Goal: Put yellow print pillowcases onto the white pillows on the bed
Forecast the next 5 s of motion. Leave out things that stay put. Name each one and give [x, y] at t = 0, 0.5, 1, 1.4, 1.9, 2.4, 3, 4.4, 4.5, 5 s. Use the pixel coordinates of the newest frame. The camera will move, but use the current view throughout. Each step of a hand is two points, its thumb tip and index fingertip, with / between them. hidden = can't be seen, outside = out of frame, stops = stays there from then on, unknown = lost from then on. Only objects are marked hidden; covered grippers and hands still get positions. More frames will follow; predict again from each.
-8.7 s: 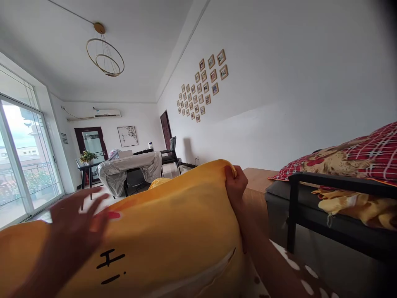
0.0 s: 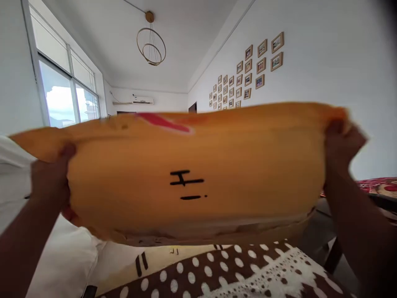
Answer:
pillow in yellow rabbit-print pillowcase: [192, 178] [196, 238] [189, 247] [191, 245] [189, 230] [190, 234] [191, 246] [184, 233] [183, 238] [166, 242]
left hand: [79, 147]/[79, 154] [80, 169]/[72, 175] [138, 221]/[140, 209] [163, 232]/[169, 230] [166, 235]/[168, 236] [169, 217]/[166, 224] [163, 214]/[161, 221] [157, 262]/[156, 244] [153, 273]/[156, 254] outside

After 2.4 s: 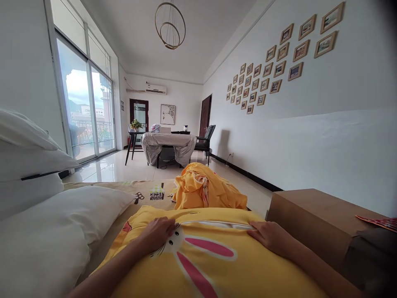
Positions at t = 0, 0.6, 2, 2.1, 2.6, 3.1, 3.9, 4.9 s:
pillow in yellow rabbit-print pillowcase: [198, 252] [199, 274] [191, 254] [190, 261] [168, 268] [183, 256] [192, 296] [196, 294]
left hand: [173, 226]/[170, 234] [167, 223]/[164, 232] [154, 293]/[155, 263] outside/[154, 280] outside outside/[132, 296] [118, 277]/outside [155, 267]/[137, 284]
right hand: [248, 229]/[251, 233] [248, 219]/[266, 236] [251, 243]/[256, 236] [264, 248]/[263, 242] [291, 262]/[274, 261] [298, 263]/[279, 266] [289, 267]/[280, 271] [254, 271]/[245, 261]

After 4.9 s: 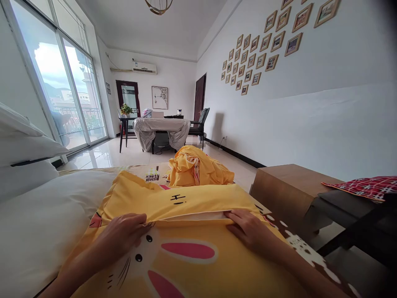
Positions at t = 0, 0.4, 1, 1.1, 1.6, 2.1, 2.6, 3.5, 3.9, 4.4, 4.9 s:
pillow in yellow rabbit-print pillowcase: [183, 240] [182, 234] [181, 236] [182, 235] [181, 238] [174, 237] [186, 243] [177, 241] [174, 244] [141, 233] [147, 237]
left hand: [149, 224]/[135, 237] [137, 231]/[144, 237] [132, 240]/[139, 248] [134, 239]/[139, 249] [125, 244]/[128, 250] [117, 234]/[119, 238] [164, 218]/[159, 233] [144, 228]/[132, 236] [148, 221]/[139, 235] [136, 196]/[112, 204] [121, 235]/[111, 243]
right hand: [230, 222]/[225, 217] [227, 207]/[222, 202] [242, 213]/[237, 214] [244, 212]/[239, 214] [238, 242]/[235, 218] [255, 232]/[249, 232] [244, 217]/[242, 226] [229, 207]/[225, 207] [210, 208]/[222, 216] [209, 207]/[220, 219] [201, 217]/[198, 220]

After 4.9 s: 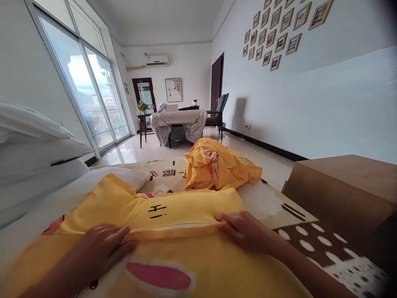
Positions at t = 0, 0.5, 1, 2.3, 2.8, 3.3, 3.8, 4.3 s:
pillow in yellow rabbit-print pillowcase: [158, 244] [150, 234] [157, 224] [151, 221] [151, 222] [157, 225] stops
left hand: [132, 240]/[123, 247] [236, 260]/[229, 259] [236, 262]/[234, 236] [238, 240]/[228, 232] [235, 226]/[229, 223] [234, 235]/[229, 235] [243, 237]/[247, 221] [237, 229]/[236, 220]
right hand: [221, 225]/[217, 226] [223, 225]/[228, 228] [231, 208]/[226, 210] [234, 201]/[225, 197] [229, 195]/[226, 192] [242, 198]/[233, 194] [232, 194]/[228, 191] [234, 200]/[226, 191]

